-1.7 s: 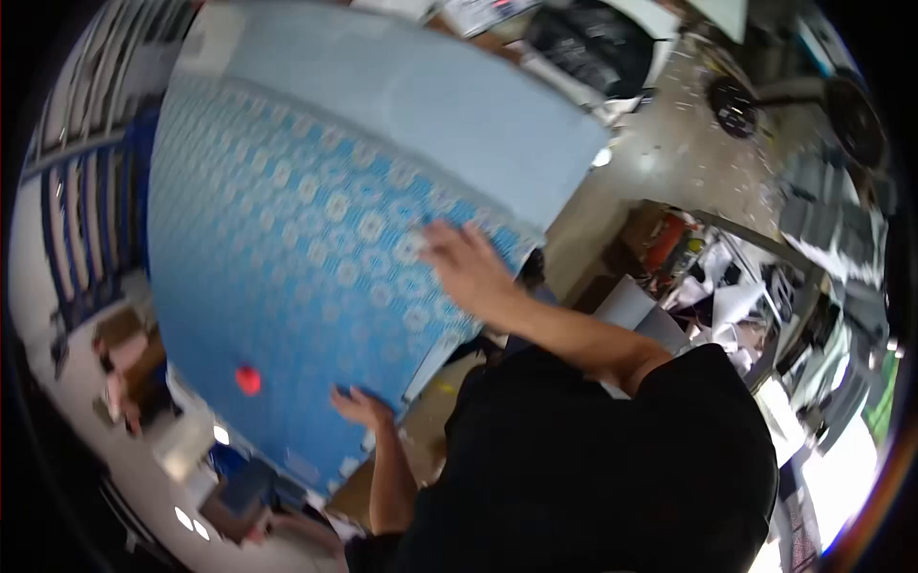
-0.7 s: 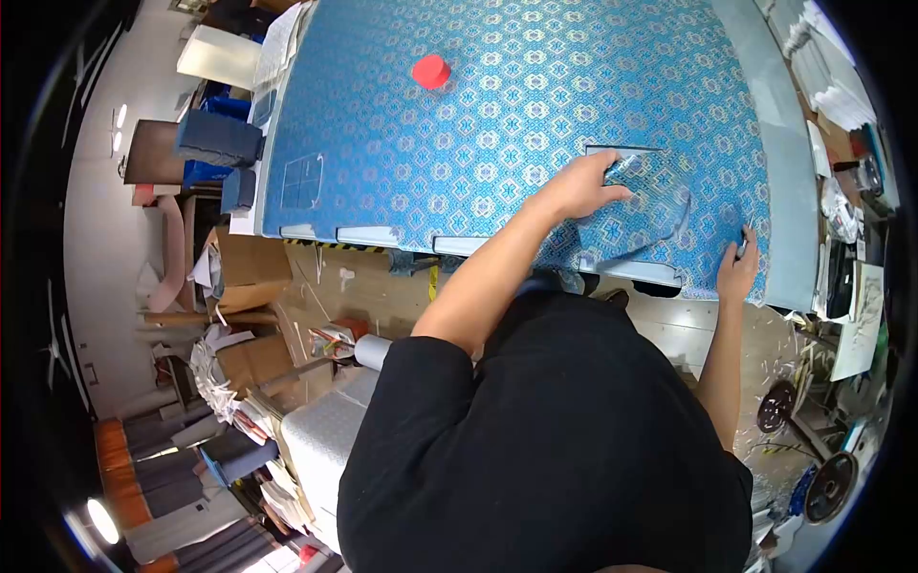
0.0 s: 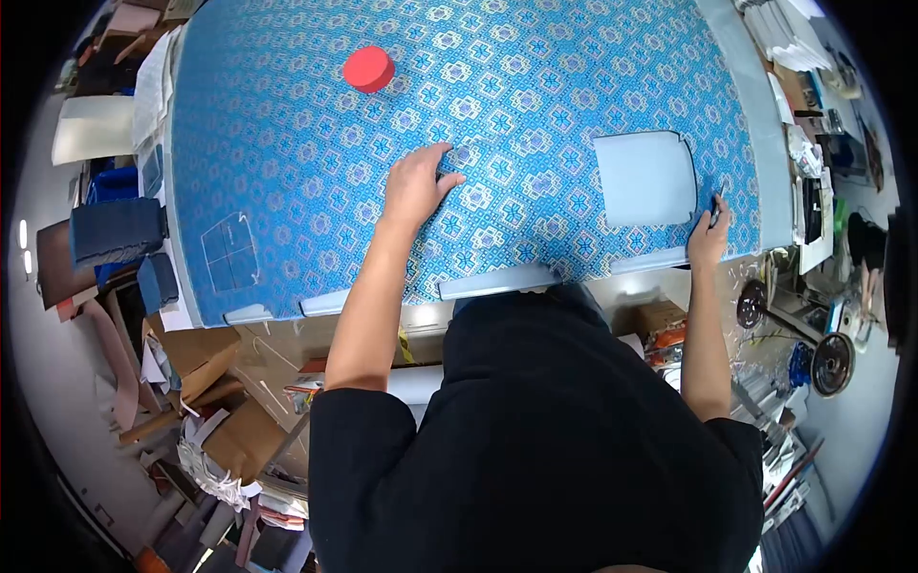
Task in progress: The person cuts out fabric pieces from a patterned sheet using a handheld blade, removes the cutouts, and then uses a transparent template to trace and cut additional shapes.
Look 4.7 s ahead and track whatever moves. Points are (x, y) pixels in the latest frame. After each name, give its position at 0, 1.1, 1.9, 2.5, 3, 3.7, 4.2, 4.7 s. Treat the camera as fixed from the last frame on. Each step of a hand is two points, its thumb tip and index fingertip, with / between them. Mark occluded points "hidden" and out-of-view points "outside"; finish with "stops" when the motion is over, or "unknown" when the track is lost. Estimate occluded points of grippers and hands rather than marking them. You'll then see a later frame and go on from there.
handheld cutting blade: (719, 202) (721, 204) (400, 217) (390, 217) (393, 220) (391, 219) (389, 217) (406, 216)
transparent template: (229, 254) (229, 254) (229, 254) (228, 253) (242, 241) (203, 179) stops
blue patterned fabric cutouts: (502, 198) (364, 279) (317, 240) (319, 240) (319, 240) (319, 240) (319, 240) (336, 229)
blue patterned fabric piece: hidden hidden hidden hidden (220, 275) (220, 275) (196, 289) (333, 228)
left hand: (461, 180)/(447, 145) (329, 259)/(331, 238) (288, 232)/(277, 208) (249, 256)/(222, 230) (268, 252)/(236, 224) (231, 239)/(219, 227) (185, 289)/(189, 272) (344, 222)/(326, 171)
right hand: (710, 212)/(720, 196) (710, 207)/(721, 193) (385, 231)/(384, 214) (380, 234)/(377, 221) (383, 233)/(380, 219) (380, 233)/(377, 220) (375, 236)/(373, 225) (387, 236)/(388, 222)

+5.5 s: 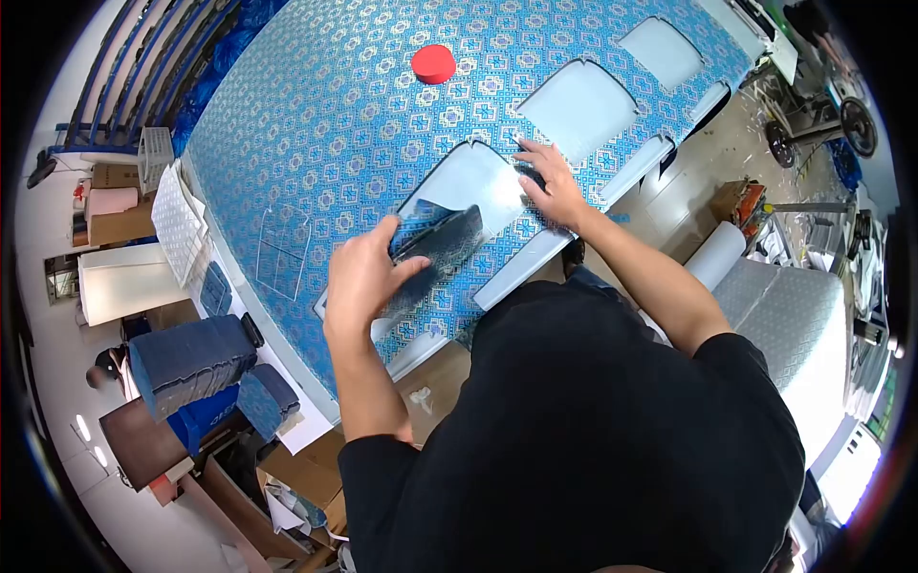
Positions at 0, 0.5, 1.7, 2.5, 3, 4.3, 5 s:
handheld cutting blade: (528, 153) (467, 155) (467, 155) (467, 155) (467, 155) (467, 155) (507, 178)
blue patterned fabric cutouts: (427, 251) (432, 276) (421, 302) (392, 323) (254, 397) stops
blue patterned fabric piece: (427, 251) (429, 279) (420, 304) (388, 329) (249, 407) (262, 406) hidden
left hand: (426, 263)/(396, 240) (415, 280)/(397, 260) (389, 326)/(371, 324) (356, 356)/(348, 345) (234, 426)/(232, 421) (259, 392)/(253, 388) (418, 273)/(380, 261)
right hand: (523, 179)/(521, 154) (454, 292)/(427, 260) (448, 270)/(431, 250) (414, 307)/(414, 301) (388, 358)/(382, 351) (437, 230)/(446, 201) (488, 198)/(500, 184)

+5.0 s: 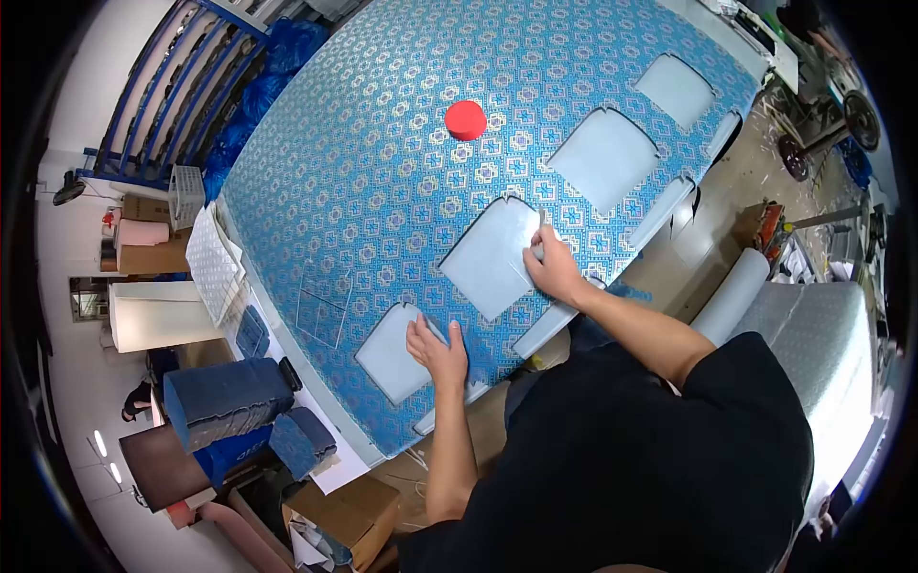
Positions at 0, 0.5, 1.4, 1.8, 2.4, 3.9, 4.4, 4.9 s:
handheld cutting blade: (541, 232) (546, 155) (413, 54) (431, 76) (590, 174) (588, 180) (598, 186) (723, 281)
blue patterned fabric sheet: (445, 165) (445, 165) (445, 165) (445, 165) (466, 145) (498, 121) (499, 127) (480, 149)
red round weight: (465, 120) (465, 120) (400, 72) (375, 45) stops
left hand: (457, 325)/(421, 314) (471, 317)/(425, 311) (468, 320)/(429, 310) (464, 320)/(429, 310) (444, 309)/(416, 306) (423, 305)/(420, 319) (428, 316)/(420, 328) (454, 336)/(429, 336)
right hand: (524, 252)/(534, 239) (521, 198)/(517, 168) (411, 78)/(402, 61) (427, 98)/(421, 82) (573, 207)/(575, 186) (569, 212)/(579, 196) (577, 218)/(587, 206) (709, 285)/(718, 275)

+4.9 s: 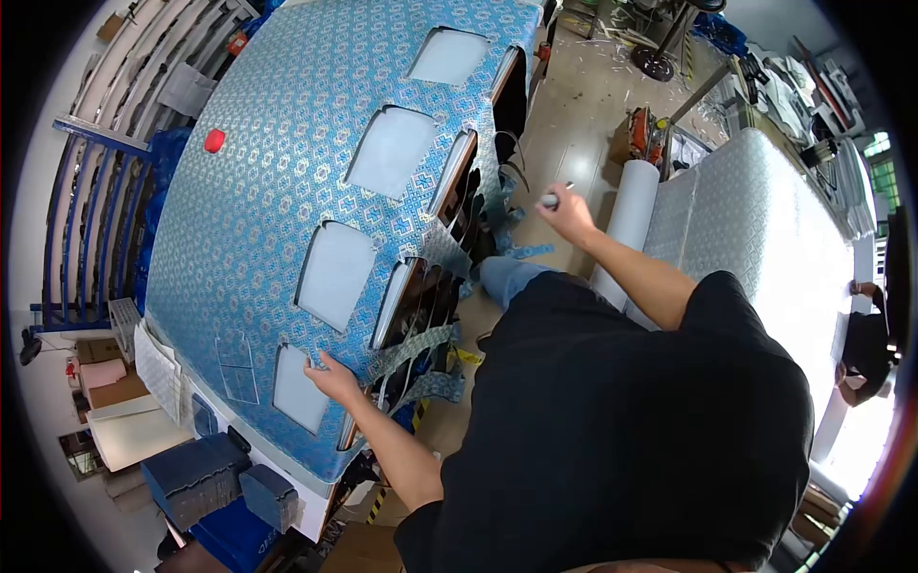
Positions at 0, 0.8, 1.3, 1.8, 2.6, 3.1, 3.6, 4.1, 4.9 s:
handheld cutting blade: (554, 196) (567, 40) (536, 31) (531, 28) (520, 35) (514, 39) (490, 33) outside (436, 58)
blue patterned fabric sheet: (294, 193) (364, 42) (364, 42) (364, 42) (364, 42) (364, 42) (364, 42) (349, 58) (327, 124)
left hand: (321, 351)/(308, 360) (493, 56)/(495, 40) (504, 52)/(509, 44) (504, 54)/(502, 44) (501, 59)/(501, 46) (501, 59)/(501, 47) (501, 58)/(499, 49) (457, 68)/(441, 63) (410, 262)/(387, 289)
right hand: (537, 206)/(546, 193) (560, 41)/(557, 41) (530, 32)/(532, 30) (522, 31)/(521, 32) (518, 38)/(517, 32) (510, 40)/(511, 36) (489, 36)/(489, 32) (529, 3)/outside (433, 69)/(434, 68)

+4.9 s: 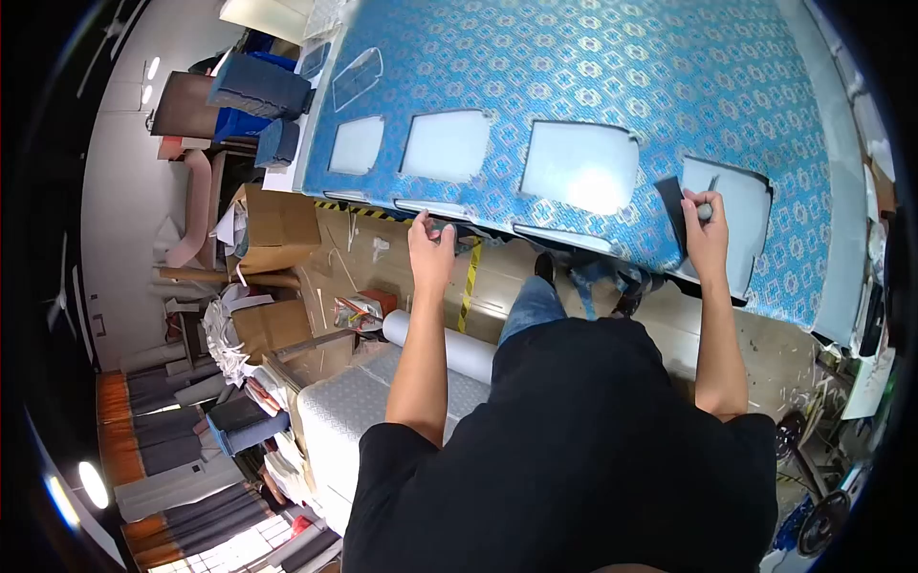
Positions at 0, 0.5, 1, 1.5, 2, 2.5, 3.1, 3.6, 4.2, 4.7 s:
handheld cutting blade: (707, 202) (716, 182) (708, 193) (706, 192) (707, 199) (711, 202) (705, 206) (743, 200) (696, 116) (696, 116)
blue patterned fabric sheet: (574, 86) (515, 42) (532, 44) (533, 47) (565, 73) (563, 73) (557, 71) (614, 0) stops
left hand: (449, 227)/(424, 212) (398, 147)/(381, 139) (391, 156)/(382, 166) (387, 136)/(384, 148) (388, 139)/(382, 149) (379, 142)/(373, 153) (391, 146)/(384, 152) (330, 94)/(319, 86) (197, 93)/(182, 57) (181, 114)/(154, 81)
right hand: (689, 201)/(693, 200) (681, 181)/(697, 182) (681, 183)/(696, 194) (685, 183)/(697, 194) (678, 188)/(693, 198) (682, 194)/(696, 205) (682, 195)/(692, 207) (716, 186)/(719, 193) (674, 121)/(685, 107) (675, 120)/(683, 111)

